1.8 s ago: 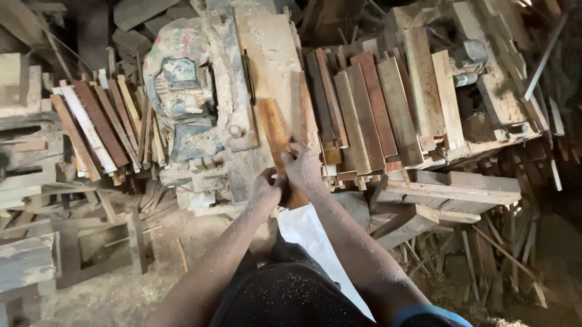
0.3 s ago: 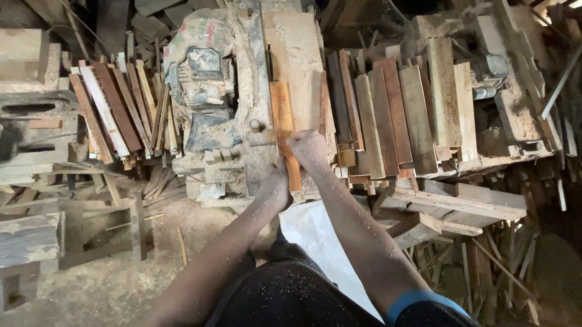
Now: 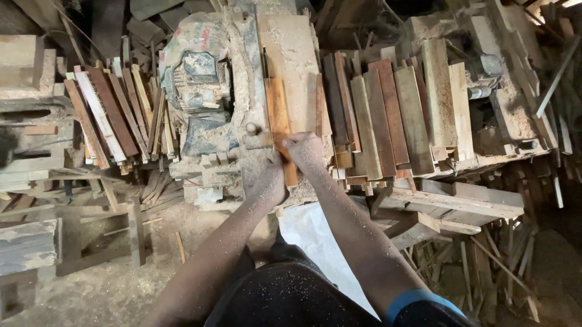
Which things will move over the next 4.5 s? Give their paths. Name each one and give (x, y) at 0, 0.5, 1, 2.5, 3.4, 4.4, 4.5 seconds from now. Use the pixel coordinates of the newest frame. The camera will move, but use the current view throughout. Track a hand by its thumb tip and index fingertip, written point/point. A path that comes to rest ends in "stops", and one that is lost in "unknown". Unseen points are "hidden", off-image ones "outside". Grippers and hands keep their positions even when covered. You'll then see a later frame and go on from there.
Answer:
orange-brown wooden slat with pale edge: (281, 132) (280, 119) (279, 107) (303, 100) (282, 149) (280, 127) (280, 121)
left hand: (282, 191)/(277, 156) (277, 173)/(276, 143) (275, 161)/(272, 132) (285, 146)/(273, 130) (291, 208)/(277, 169) (281, 185)/(275, 152) (279, 181)/(274, 147)
right hand: (282, 143)/(283, 142) (282, 130)/(283, 128) (280, 118)/(282, 115) (301, 113)/(306, 121) (280, 137)/(284, 135) (279, 115)/(284, 113) (277, 115)/(283, 113)

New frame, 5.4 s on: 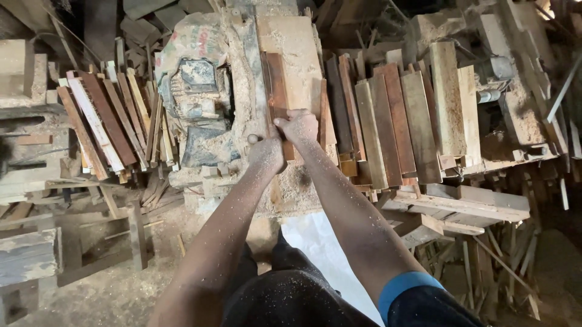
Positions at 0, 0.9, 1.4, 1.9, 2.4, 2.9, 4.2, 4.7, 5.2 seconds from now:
orange-brown wooden slat with pale edge: (279, 107) (295, 173) (310, 119) stops
narrow orange-brown wooden slat: (324, 116) (324, 116) (328, 139) (285, 166) (277, 159) (278, 155) (273, 119) (271, 110) (270, 104)
left hand: (274, 154)/(272, 131) (296, 218)/(291, 204) (314, 169)/(307, 157) (286, 189)/(284, 188) (291, 209)/(276, 187) (280, 221)/(276, 181) (271, 174)/(273, 146) (270, 162)/(269, 137) (272, 149)/(270, 132)
right hand: (276, 123)/(282, 118) (294, 187)/(300, 180) (325, 156)/(332, 151) (286, 176)/(291, 175) (272, 152)/(276, 147) (275, 143)/(278, 139) (274, 138)/(279, 134) (273, 129)/(276, 127) (273, 124)/(275, 120)

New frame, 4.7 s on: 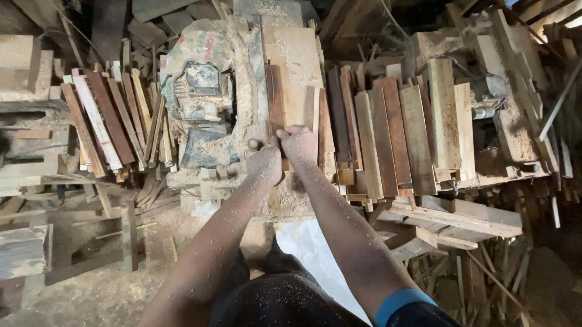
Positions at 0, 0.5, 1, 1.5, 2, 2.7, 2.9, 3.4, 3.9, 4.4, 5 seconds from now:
narrow orange-brown wooden slat: (276, 116) (276, 110) (285, 172) (303, 125) (283, 170) (283, 162) (282, 156) (281, 142) (282, 127) (282, 121) (281, 116)
left hand: (273, 167)/(273, 143) (276, 155)/(275, 138) (286, 203)/(282, 210) (289, 185)/(283, 169) (295, 216)/(277, 187) (285, 227)/(282, 184) (285, 222)/(281, 178) (285, 199)/(285, 163) (281, 182)/(284, 151) (280, 171)/(282, 157) (279, 163)/(281, 145)
right hand: (277, 135)/(280, 133) (277, 130)/(279, 126) (295, 190)/(290, 180) (296, 130)/(298, 141) (275, 158)/(276, 156) (278, 146)/(277, 143) (278, 142)/(277, 139) (279, 155)/(283, 153) (276, 141)/(278, 140) (279, 133)/(280, 132) (280, 130)/(279, 131)

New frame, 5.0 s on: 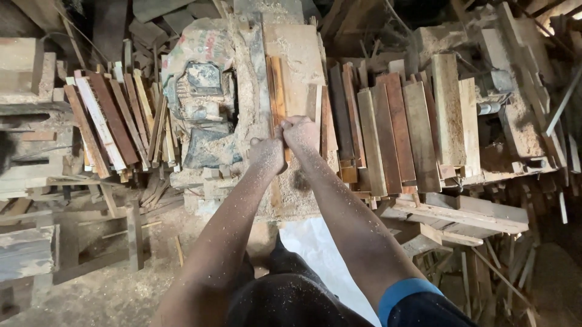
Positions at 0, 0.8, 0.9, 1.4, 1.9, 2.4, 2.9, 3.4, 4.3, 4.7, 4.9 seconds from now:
orange-brown wooden slat with pale edge: (317, 116) (317, 116) (317, 116) (326, 134) (241, 123) (92, 105) (113, 90) hidden hidden hidden hidden
narrow orange-brown wooden slat: (278, 107) (304, 136) (302, 135) (304, 135) (234, 119) (114, 116) (139, 103) hidden hidden hidden hidden
reddish-brown wooden strip: (327, 125) (332, 126) (329, 125) (325, 134) (249, 117) (120, 103) (141, 97) hidden hidden hidden hidden
wide reddish-brown and orange board: (355, 114) (355, 114) (355, 114) (355, 114) (355, 114) (355, 114) (355, 114) (355, 114) (345, 104) stops
left hand: (277, 155)/(279, 138) (297, 173)/(295, 165) (293, 175)/(292, 167) (311, 172)/(302, 162) (247, 169)/(237, 157) (130, 148)/(122, 142) (147, 141)/(138, 135) (140, 152)/(149, 143) (338, 161)/(339, 151) (333, 154)/(331, 146) (348, 155)/(337, 148)
right hand: (278, 123)/(277, 123) (315, 158)/(320, 152) (316, 158)/(325, 152) (310, 168)/(312, 168) (247, 166)/(252, 164) (142, 147)/(148, 148) (158, 139)/(163, 141) (160, 148)/(156, 141) (345, 148)/(348, 141) (351, 144)/(350, 138) (353, 143)/(354, 138)

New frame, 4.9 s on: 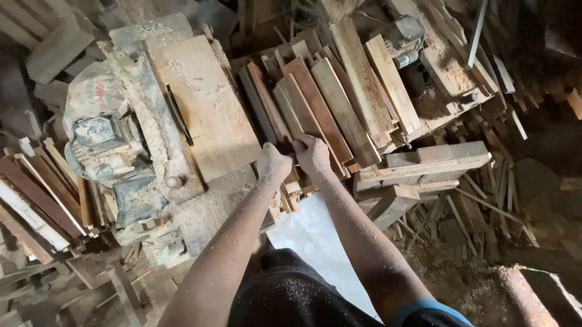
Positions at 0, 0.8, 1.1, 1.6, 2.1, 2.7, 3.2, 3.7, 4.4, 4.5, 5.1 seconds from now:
wide reddish-brown and orange board: (270, 106) (254, 168) (240, 183) (234, 186) (233, 182) (237, 187) (230, 182) (230, 180) (231, 172) (231, 169) (222, 170)
left hand: (288, 156)/(276, 152) (258, 222)/(256, 216) (249, 237)/(246, 233) (245, 248)/(235, 239) (240, 239)/(230, 222) (252, 223)/(245, 225) (239, 226)/(222, 215) (241, 256)/(216, 210) (236, 250)/(217, 215) (234, 249)/(216, 212) (235, 236)/(218, 201)
right hand: (291, 142)/(292, 136) (251, 165)/(259, 152) (238, 178)/(246, 167) (233, 179)/(239, 172) (234, 182)/(239, 175) (233, 174)/(236, 167) (229, 166)/(232, 161) (230, 156)/(232, 152) (234, 150)/(236, 147) (237, 148)/(239, 146) (222, 154)/(225, 152)

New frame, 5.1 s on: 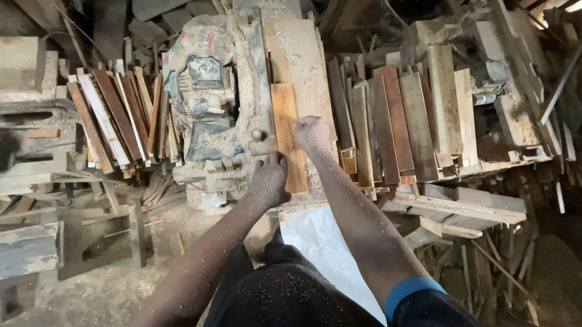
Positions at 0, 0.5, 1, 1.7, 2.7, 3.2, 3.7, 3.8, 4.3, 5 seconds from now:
wide reddish-brown and orange board: (289, 138) (287, 129) (286, 121) (287, 138) (317, 146) (313, 143) stops
left hand: (287, 199)/(282, 163) (285, 184)/(279, 154) (285, 176)/(279, 154) (299, 182)/(281, 163) (312, 176)/(305, 166) (259, 142)/(256, 132) (257, 140)/(256, 143) (259, 138)/(256, 137) (255, 141)/(252, 142) (249, 161)/(246, 151)
right hand: (291, 125)/(293, 125) (292, 128)/(293, 126) (291, 118)/(293, 116) (293, 139)/(293, 138) (319, 134)/(320, 135) (273, 141)/(270, 138) (268, 140)/(266, 135) (270, 140)/(267, 134) (269, 140)/(267, 135) (264, 139)/(265, 134)

